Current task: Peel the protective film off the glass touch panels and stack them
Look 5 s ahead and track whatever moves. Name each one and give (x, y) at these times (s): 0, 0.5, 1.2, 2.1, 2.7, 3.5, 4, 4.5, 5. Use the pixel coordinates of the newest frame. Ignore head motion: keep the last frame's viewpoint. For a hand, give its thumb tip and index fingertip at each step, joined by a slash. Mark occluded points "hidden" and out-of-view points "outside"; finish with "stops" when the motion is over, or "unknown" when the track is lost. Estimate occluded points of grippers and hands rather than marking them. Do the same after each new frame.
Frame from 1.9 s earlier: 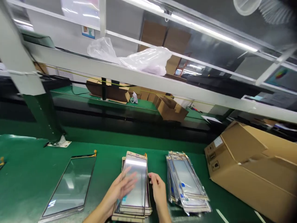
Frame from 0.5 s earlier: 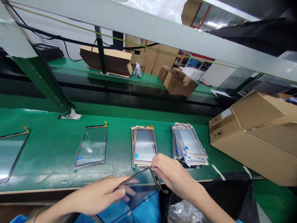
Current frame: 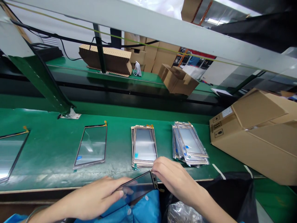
glass touch panel: (135, 191) (124, 194) (130, 194) (134, 151) (136, 156) (133, 152) (123, 148) (34, 156) hidden
left hand: (124, 194)/(135, 180) (124, 177)/(134, 172) (127, 191)/(139, 181) (128, 151)/(129, 140) (128, 155)/(133, 143) (126, 156)/(128, 141) (122, 155)/(119, 139) (36, 155)/(27, 147) (101, 136)/(101, 123)
right hand: (157, 171)/(153, 176) (176, 190)/(172, 198) (155, 171)/(154, 176) (188, 203)/(184, 201) (159, 183)/(157, 189) (158, 181)/(157, 180) (154, 204)/(153, 211) unknown

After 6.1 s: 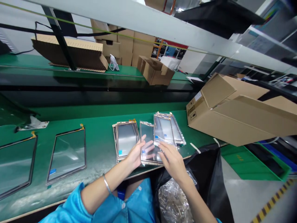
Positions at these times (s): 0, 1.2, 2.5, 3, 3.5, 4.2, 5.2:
glass touch panel: (151, 144) (117, 147) (129, 170) (118, 185) (125, 130) (128, 137) hidden
glass touch panel: (164, 129) (164, 129) (164, 129) (164, 129) (164, 129) (163, 129) (134, 142)
clear protective film: hidden hidden (126, 153) (145, 187) (245, 215) hidden hidden
left hand: (145, 142)/(143, 136) (113, 147)/(114, 139) (121, 176)/(119, 161) (113, 182)/(112, 181) (118, 133)/(120, 127) (145, 138)/(145, 130) (125, 138)/(126, 132)
right hand: (161, 154)/(156, 148) (123, 182)/(118, 176) (156, 140)/(158, 144) (162, 175)/(161, 180) (246, 208)/(226, 201) (167, 148)/(167, 139) (139, 179)/(129, 172)

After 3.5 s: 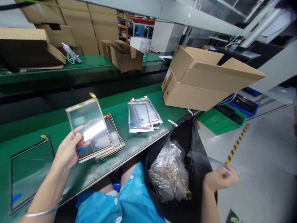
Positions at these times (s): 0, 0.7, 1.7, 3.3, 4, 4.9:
glass touch panel: (90, 129) (95, 135) hidden (87, 136) (87, 136) hidden
glass touch panel: (140, 116) (139, 116) (106, 138) (112, 170) (111, 173) (90, 135)
clear protective film: hidden hidden hidden (106, 155) hidden (213, 158)
left hand: (84, 134)/(85, 127) (117, 130)/(117, 122) (90, 138)/(94, 131) (98, 179)/(96, 176) (91, 189)/(73, 168) (84, 133)/(81, 126)
right hand: (211, 158)/(198, 158) (143, 132)/(142, 124) (107, 174)/(96, 171) (128, 133)/(132, 138) unknown

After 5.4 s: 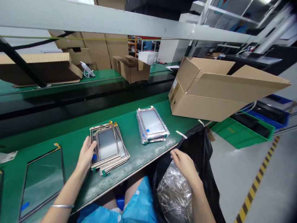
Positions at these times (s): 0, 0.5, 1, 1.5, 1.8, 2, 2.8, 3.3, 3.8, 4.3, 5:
glass touch panel: hidden hidden hidden hidden hidden hidden hidden (145, 126) (143, 126) (129, 131) (107, 139)
glass touch panel: (152, 122) (152, 122) (149, 122) (152, 124) (151, 126) (154, 123) (160, 118) (152, 121) (153, 119) (144, 126) (144, 126)
right hand: (171, 152)/(169, 155) (146, 138)/(146, 135) (153, 127)/(153, 126) (157, 120)/(158, 120) (155, 123)/(157, 126) (154, 123)/(155, 126) (160, 112)/(166, 120) (148, 118)/(151, 122) (151, 114)/(155, 119) (121, 157)/(119, 148) (102, 167)/(97, 168)

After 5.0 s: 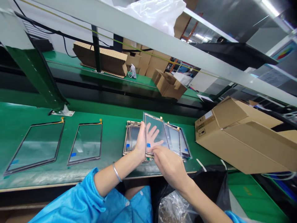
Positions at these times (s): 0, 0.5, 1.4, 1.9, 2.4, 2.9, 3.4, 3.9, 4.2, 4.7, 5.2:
glass touch panel: (156, 134) (146, 158) (133, 161) (130, 119) (137, 139) (137, 136) stops
glass touch panel: (174, 140) (174, 140) (174, 140) (174, 140) (174, 140) (176, 137) (172, 138) (175, 138) (179, 135) (182, 136) (184, 137)
clear protective film: hidden (198, 135) (150, 161) (229, 214) (198, 192) hidden hidden hidden hidden hidden hidden
left hand: (142, 123)/(151, 123) (146, 156)/(146, 149) (135, 159)/(130, 161) (129, 126)/(132, 128) (134, 135)/(132, 127) (166, 136)/(163, 135) (164, 133)/(162, 132) (171, 128)/(169, 127) (179, 125)/(178, 126) (176, 123)/(179, 127) (176, 122)/(183, 126)
right hand: (157, 154)/(151, 153) (219, 137)/(221, 139) (164, 155)/(161, 159) outside (194, 177)/(191, 178) (169, 145)/(167, 143) (177, 144)/(176, 142) (177, 145)/(175, 142) (174, 150)/(174, 140) (178, 147)/(174, 141) (182, 149)/(177, 142)

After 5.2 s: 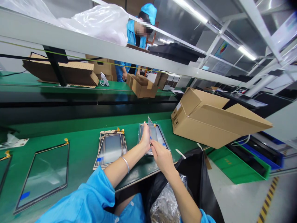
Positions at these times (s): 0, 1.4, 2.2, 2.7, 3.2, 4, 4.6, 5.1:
glass touch panel: (152, 135) (135, 160) (109, 177) (105, 143) (112, 148) (109, 148) stops
clear protective film: hidden (130, 144) (129, 167) outside (179, 183) hidden hidden hidden
left hand: (144, 122)/(154, 125) (126, 168)/(126, 163) (101, 171)/(102, 171) (103, 144)/(100, 137) (115, 145)/(114, 136) (147, 136)/(149, 137) (134, 132)/(143, 132) (137, 134)/(140, 133)
right hand: (153, 147)/(149, 141) (159, 136)/(160, 140) (151, 168)/(152, 172) (248, 215)/(240, 215) (174, 178)/(175, 186) (146, 154)/(142, 146) (147, 155)/(140, 148) (144, 149)/(139, 149)

